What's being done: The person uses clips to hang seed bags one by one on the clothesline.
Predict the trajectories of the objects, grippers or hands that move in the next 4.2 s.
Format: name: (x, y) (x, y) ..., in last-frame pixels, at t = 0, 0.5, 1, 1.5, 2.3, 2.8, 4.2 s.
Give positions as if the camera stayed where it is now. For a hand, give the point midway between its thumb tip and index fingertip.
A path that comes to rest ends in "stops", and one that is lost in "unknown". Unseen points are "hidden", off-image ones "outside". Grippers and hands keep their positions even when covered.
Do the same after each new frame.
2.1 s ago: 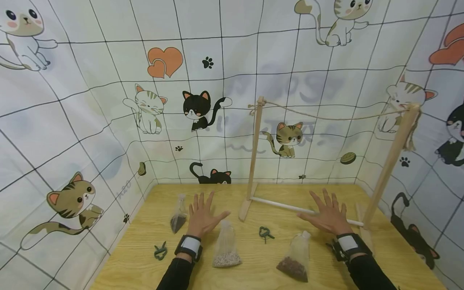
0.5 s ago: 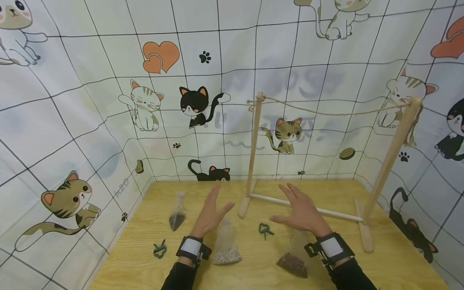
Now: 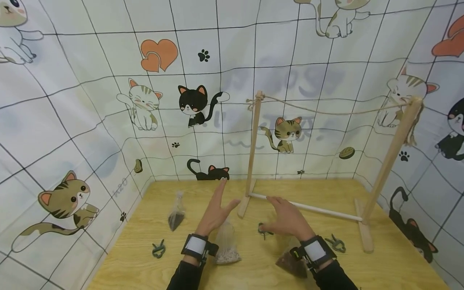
green plastic clip: (264, 230) (264, 230) (263, 227) (263, 229) (260, 212) (259, 203) (253, 192)
left hand: (234, 189) (237, 187) (242, 189) (243, 190) (249, 194) (258, 201) (252, 193)
right hand: (266, 212) (266, 226) (268, 234) (273, 234) (268, 219) (268, 208) (261, 191)

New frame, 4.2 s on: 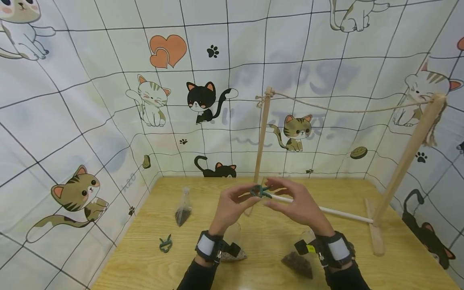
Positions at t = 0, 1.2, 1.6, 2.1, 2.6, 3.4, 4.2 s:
green plastic clip: (260, 192) (261, 187) (266, 188) (283, 182) (295, 178) stops
left hand: (260, 192) (257, 189) (245, 182) (214, 173) (194, 177) (186, 201) (190, 203)
right hand: (269, 191) (270, 186) (276, 186) (293, 182) (308, 178) stops

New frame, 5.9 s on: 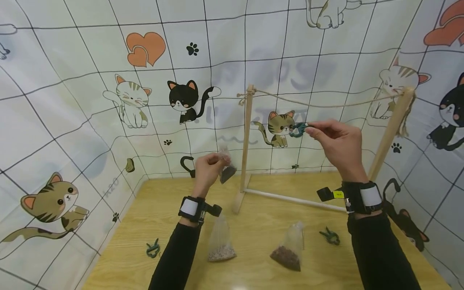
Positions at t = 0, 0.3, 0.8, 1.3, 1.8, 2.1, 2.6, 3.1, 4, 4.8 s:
green plastic clip: (299, 129) (295, 114) (289, 98) (283, 94) (279, 97) (276, 100) (274, 104) (274, 105) (273, 112) (275, 114)
mesh bag of black seeds: (227, 167) (238, 155) (253, 142) (263, 135) (270, 131) (271, 129) (273, 130) (273, 131) (269, 138) (274, 139)
left hand: (231, 158) (243, 145) (258, 131) (268, 123) (272, 118) (274, 116) (275, 119) (276, 121) (276, 125) (268, 126)
right hand: (313, 127) (308, 111) (301, 94) (294, 87) (289, 90) (285, 94) (281, 98) (278, 101) (276, 109) (281, 112)

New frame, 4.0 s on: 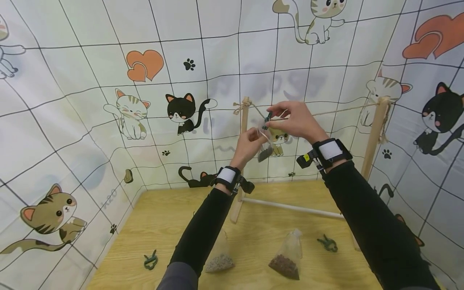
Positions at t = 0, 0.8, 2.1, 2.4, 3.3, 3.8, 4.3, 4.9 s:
left hand: (271, 133) (263, 134) (228, 160) (220, 169) (196, 191) (180, 198) (162, 209) (161, 234)
right hand: (270, 118) (274, 121) (318, 137) (334, 140) (369, 158) (368, 160) stops

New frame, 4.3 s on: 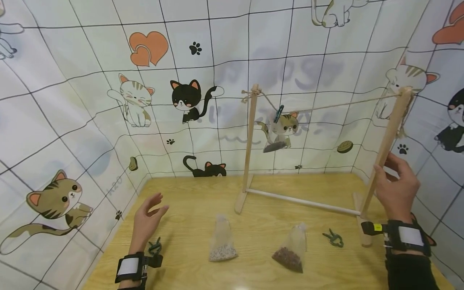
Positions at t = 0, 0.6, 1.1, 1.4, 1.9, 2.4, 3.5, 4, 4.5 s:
green plastic clip: (154, 246) (154, 246) (157, 242) (156, 242) (157, 241) (160, 239) (176, 215) (184, 205) (198, 193)
left hand: (166, 200) (165, 223) (166, 242) (165, 243) (165, 243) (167, 240) (182, 213) (189, 203) (202, 194)
right hand: (384, 157) (385, 158) (386, 159) (385, 158) (386, 158) (386, 158) (382, 156) (390, 153) (371, 152)

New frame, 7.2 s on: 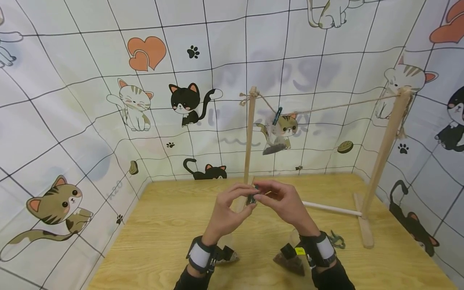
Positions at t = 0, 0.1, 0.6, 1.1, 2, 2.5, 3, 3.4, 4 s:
green plastic clip: (252, 197) (252, 197) (256, 192) (268, 184) (294, 173) (297, 173) (298, 172) stops
mesh bag of white seeds: (227, 248) (227, 248) (227, 248) (227, 248) (227, 248) (225, 247) (225, 245) (228, 237) (235, 224)
left hand: (259, 199) (259, 199) (255, 195) (237, 188) (226, 215) (222, 238) (223, 239) (230, 234) (236, 220)
right hand: (260, 192) (260, 191) (264, 188) (278, 182) (306, 174) (310, 173) (311, 172) stops

